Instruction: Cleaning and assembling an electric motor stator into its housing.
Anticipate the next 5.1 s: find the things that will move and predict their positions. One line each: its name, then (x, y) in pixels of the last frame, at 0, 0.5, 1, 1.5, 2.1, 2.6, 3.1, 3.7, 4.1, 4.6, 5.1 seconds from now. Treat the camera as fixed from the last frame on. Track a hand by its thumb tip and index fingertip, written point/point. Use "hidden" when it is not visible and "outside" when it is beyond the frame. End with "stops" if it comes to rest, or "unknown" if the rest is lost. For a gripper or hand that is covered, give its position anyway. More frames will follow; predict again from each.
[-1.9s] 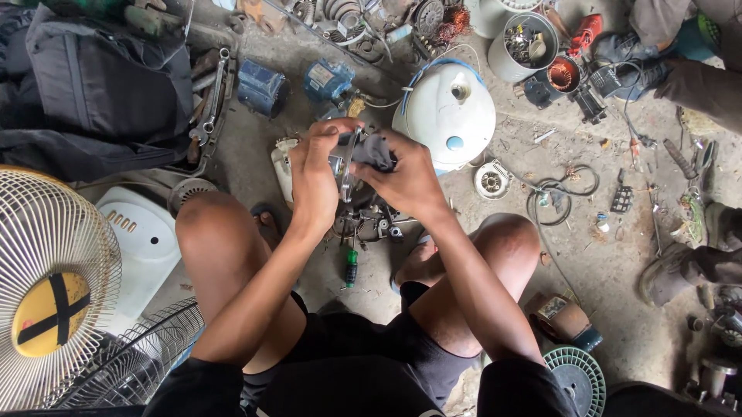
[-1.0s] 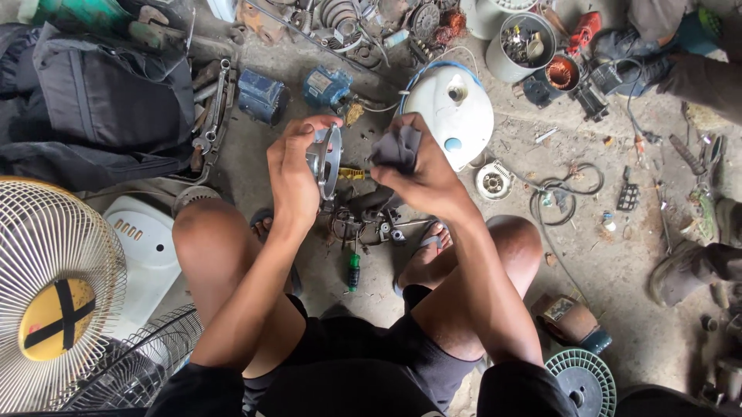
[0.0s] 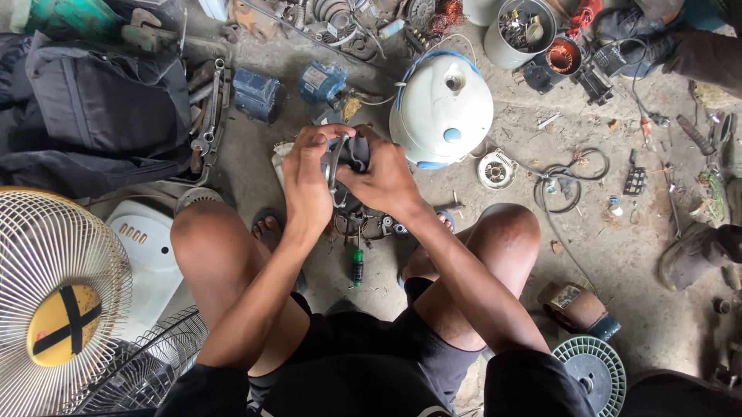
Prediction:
silver motor end cover: (335, 169) (307, 155) (346, 161) (342, 170) (328, 163) (323, 157) (343, 153) (335, 152) (347, 167) (343, 188) (368, 173)
dark gray cloth: (356, 155) (389, 158) (375, 153) (369, 157) (355, 161) (355, 157) (364, 151) (369, 162) (365, 163) (387, 197) (375, 157)
left hand: (321, 138)/(352, 131) (284, 127)/(319, 120) (329, 120)/(356, 122) (337, 134)/(357, 131) (315, 125)/(341, 130) (301, 117)/(328, 117) (324, 115)/(353, 139) (322, 136)/(327, 111) (337, 122)/(355, 128) (338, 130)/(360, 163) (356, 167)/(360, 113)
right hand: (342, 165)/(348, 148) (378, 155)/(376, 119) (361, 154)/(363, 124) (340, 159)/(346, 130) (359, 156)/(351, 143) (335, 166)/(343, 133) (367, 146)/(356, 110) (351, 152)/(369, 165) (356, 155)/(360, 136) (360, 171)/(361, 145) (364, 151)/(374, 153)

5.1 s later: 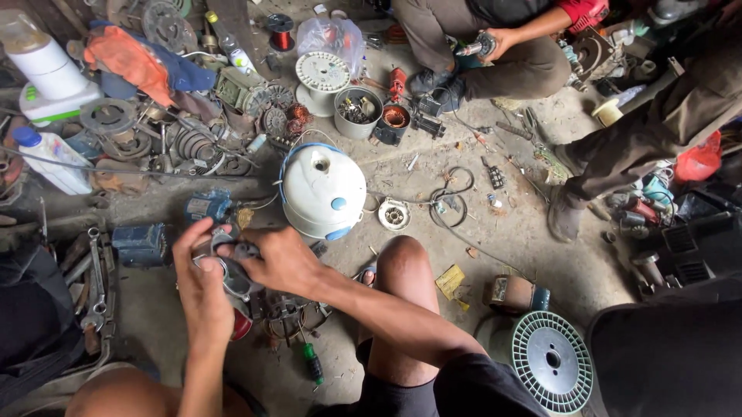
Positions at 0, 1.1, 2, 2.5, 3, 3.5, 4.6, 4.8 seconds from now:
silver motor end cover: (230, 268) (192, 274) (204, 283) (209, 254) (184, 270) (223, 279) (209, 280) (201, 295)
dark gray cloth: (241, 253) (237, 266) (239, 274) (249, 243) (252, 261) (272, 259) (241, 278) (227, 269)
left hand: (208, 267)/(208, 225) (114, 261)/(174, 246) (133, 253)/(197, 249) (131, 249)/(183, 215) (109, 258)/(170, 235) (212, 250)/(229, 237) (218, 260)/(211, 248) (237, 277)/(209, 259)
right hand: (227, 252)/(240, 249) (224, 269)/(217, 256) (228, 260)/(205, 246) (237, 234)/(238, 229) (238, 220)/(242, 222) (245, 232)/(244, 226) (218, 266)/(219, 248) (211, 285)/(216, 279)

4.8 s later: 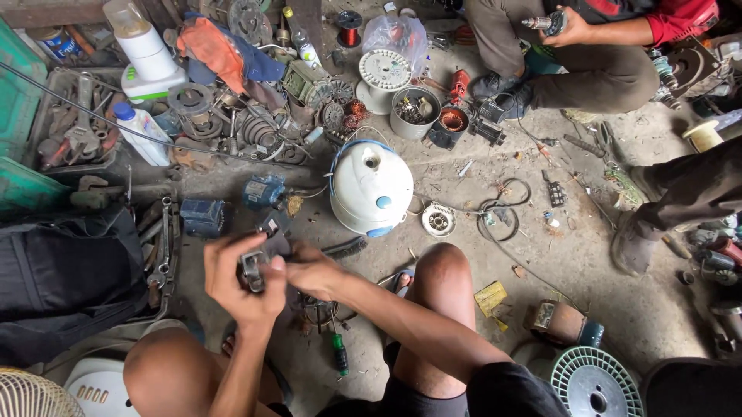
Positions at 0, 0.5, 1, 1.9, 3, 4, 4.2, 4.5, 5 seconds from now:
silver motor end cover: (252, 271) (269, 283) (257, 261) (254, 245) (233, 251) (232, 253) (237, 258) stops
dark gray cloth: (276, 250) (315, 328) (294, 275) (299, 289) (306, 240) (285, 240) (261, 252) stops
left hand: (285, 259)/(262, 239) (292, 288)/(278, 259) (280, 248)/(268, 236) (291, 257)/(239, 210) (199, 227)/(226, 222) (202, 234)/(236, 217) (221, 241)/(241, 222) (216, 244)/(243, 234) (214, 244)/(232, 226)
right hand: (261, 263)/(265, 258) (272, 286)/(268, 286) (280, 261)/(281, 261) (275, 249)/(283, 251) (314, 189)/(317, 207) (292, 208)/(280, 226) (248, 268)/(257, 260) (245, 269)/(252, 270) (250, 261)/(256, 256)

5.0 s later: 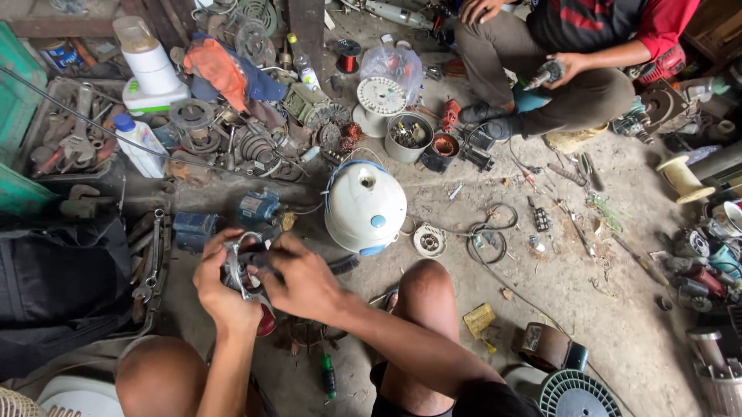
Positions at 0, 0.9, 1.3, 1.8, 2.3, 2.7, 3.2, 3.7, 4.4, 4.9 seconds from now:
silver motor end cover: (241, 266) (245, 268) (242, 274) (213, 263) (249, 266) (248, 267) (220, 266) (205, 264) (242, 270) (241, 266)
dark gray cloth: (262, 263) (271, 259) (278, 264) (331, 209) (265, 271) (267, 263) (273, 268) (291, 219) (257, 271) (257, 268)
left hand: (220, 252)/(238, 236) (211, 255)/(236, 236) (212, 258)/(232, 239) (174, 248)/(204, 228) (233, 254)/(244, 236) (225, 256)/(243, 235) (183, 255)/(211, 229) (165, 255)/(204, 228) (225, 252)/(245, 234) (222, 254)/(239, 233)
right hand: (255, 270)/(261, 265) (264, 267)/(273, 281) (269, 261)/(271, 283) (384, 157)/(377, 124) (276, 281)/(256, 247) (274, 269)/(271, 244) (281, 252)/(286, 236) (307, 213)/(301, 195) (265, 277)/(254, 261) (267, 271)/(250, 254)

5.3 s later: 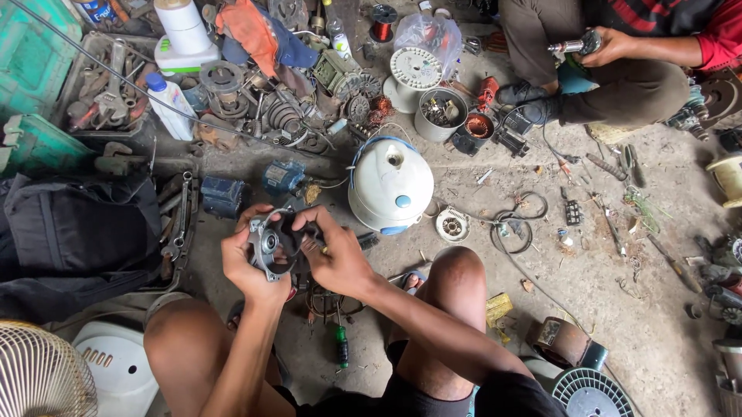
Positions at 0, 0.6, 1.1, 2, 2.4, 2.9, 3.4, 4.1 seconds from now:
silver motor end cover: (272, 243) (248, 231) (254, 239) (271, 239) (272, 241) (258, 242) (265, 239) (278, 241)
dark gray cloth: (298, 240) (303, 243) (270, 233) (319, 236) (293, 223) (274, 237) (278, 229) (291, 238)
left hand: (242, 234)/(263, 209) (211, 213)/(245, 202) (225, 222)/(254, 199) (237, 221)/(267, 205) (254, 223)/(275, 203) (238, 225)/(266, 200) (241, 221)/(268, 204) (256, 221)/(281, 202)
right hand: (304, 236)/(296, 223) (310, 228)/(315, 227) (280, 259)/(279, 269) (352, 211)/(355, 215) (291, 256)/(285, 267) (286, 266)/(288, 278) (295, 247)/(299, 249) (295, 253)/(294, 256)

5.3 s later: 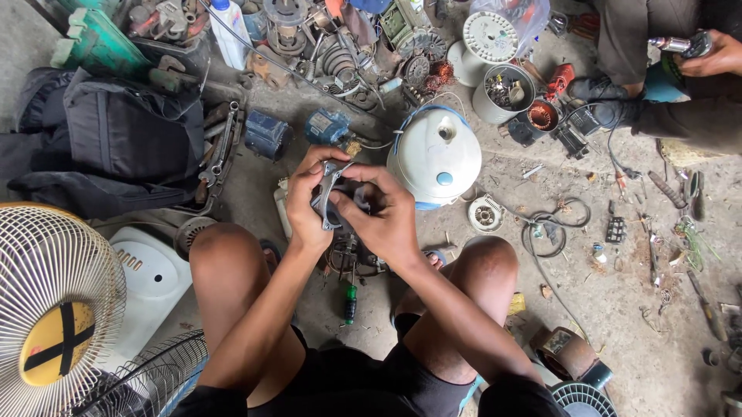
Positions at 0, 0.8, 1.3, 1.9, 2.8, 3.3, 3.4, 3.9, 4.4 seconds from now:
silver motor end cover: (332, 195) (314, 195) (317, 191) (327, 186) (364, 169) (355, 170) (354, 177) (373, 209) (372, 207)
dark gray cloth: (361, 199) (355, 217) (382, 176) (356, 172) (380, 207) (405, 187) (396, 178) (365, 176) (385, 193)
left hand: (324, 176)/(353, 165) (282, 167)/(306, 159) (283, 166)/(309, 154) (312, 158)/(343, 148) (333, 153)/(347, 147) (340, 171)/(350, 173) (352, 174)/(362, 175) (377, 215)/(372, 219) (354, 173)/(366, 189)
right hand: (335, 195)/(348, 175) (350, 179)/(352, 172) (423, 149)/(413, 145) (349, 200)/(337, 178) (403, 158)/(413, 150) (454, 145)/(446, 139) (431, 158)/(424, 147) (389, 177)/(358, 150) (404, 150)/(378, 186)

